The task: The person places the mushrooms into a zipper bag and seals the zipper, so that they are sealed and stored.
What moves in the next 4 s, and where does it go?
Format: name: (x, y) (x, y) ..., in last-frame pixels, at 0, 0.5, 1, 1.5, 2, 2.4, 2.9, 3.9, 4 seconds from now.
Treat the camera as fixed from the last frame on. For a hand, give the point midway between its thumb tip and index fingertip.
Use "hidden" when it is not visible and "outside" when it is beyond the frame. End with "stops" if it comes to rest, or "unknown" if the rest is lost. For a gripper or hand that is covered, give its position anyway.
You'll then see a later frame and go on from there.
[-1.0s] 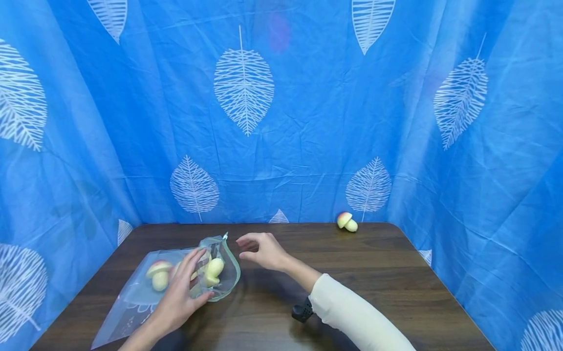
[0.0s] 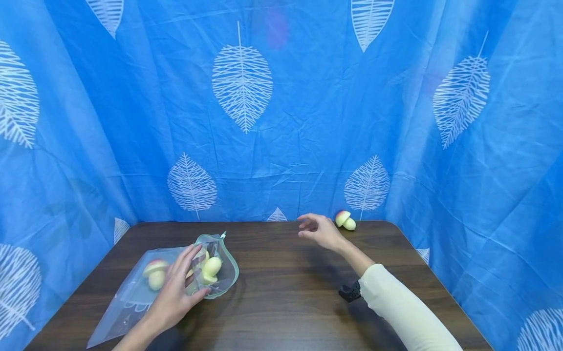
yellow mushroom with red cap: (345, 220) (345, 220) (345, 220) (345, 220) (345, 220) (341, 219) (344, 220) (325, 222) (322, 223)
right hand: (299, 227) (321, 222) (344, 219) (363, 224) (358, 225) (352, 224) (354, 225) (334, 226) (332, 228)

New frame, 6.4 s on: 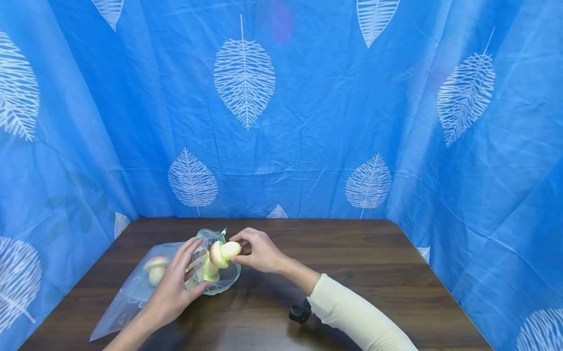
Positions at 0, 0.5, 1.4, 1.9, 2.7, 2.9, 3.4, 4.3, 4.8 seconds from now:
clear zipper bag: (165, 280) (164, 281) (165, 282) (165, 285) (170, 288) (172, 289) (175, 289) (179, 290) (180, 289)
yellow mushroom with red cap: (224, 253) (220, 258) (208, 273) stops
left hand: (208, 263) (210, 263) (212, 265) (217, 270) (230, 280) (237, 288) (243, 300) (234, 237) (236, 233)
right hand: (231, 253) (222, 257) (227, 251) (242, 252) (252, 249) (252, 248) (243, 254) (243, 262) (244, 263)

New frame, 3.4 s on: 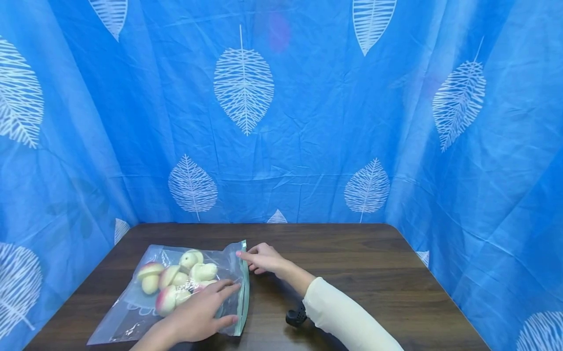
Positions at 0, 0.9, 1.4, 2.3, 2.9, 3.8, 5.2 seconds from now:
left hand: (243, 304) (234, 241) (236, 237) (237, 247) (237, 244) stops
right hand: (243, 258) (243, 266) (243, 267) (245, 269) (245, 245) (246, 250) (247, 261)

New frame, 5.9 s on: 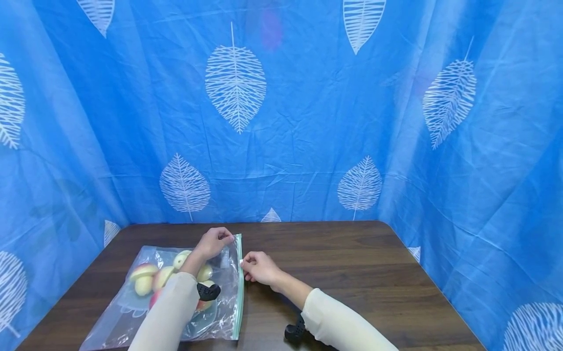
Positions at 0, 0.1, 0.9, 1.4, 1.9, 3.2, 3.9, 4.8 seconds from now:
right hand: (241, 267) (241, 268) (241, 277) (240, 281) (240, 285) (240, 295) (240, 300) (241, 309)

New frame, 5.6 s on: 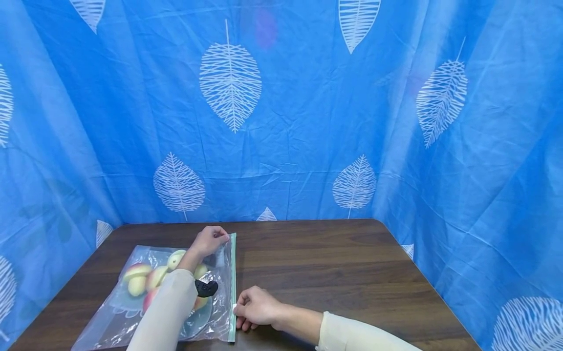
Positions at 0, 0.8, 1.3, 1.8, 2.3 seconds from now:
right hand: (236, 317) (236, 325) (236, 334) (236, 342) (236, 343)

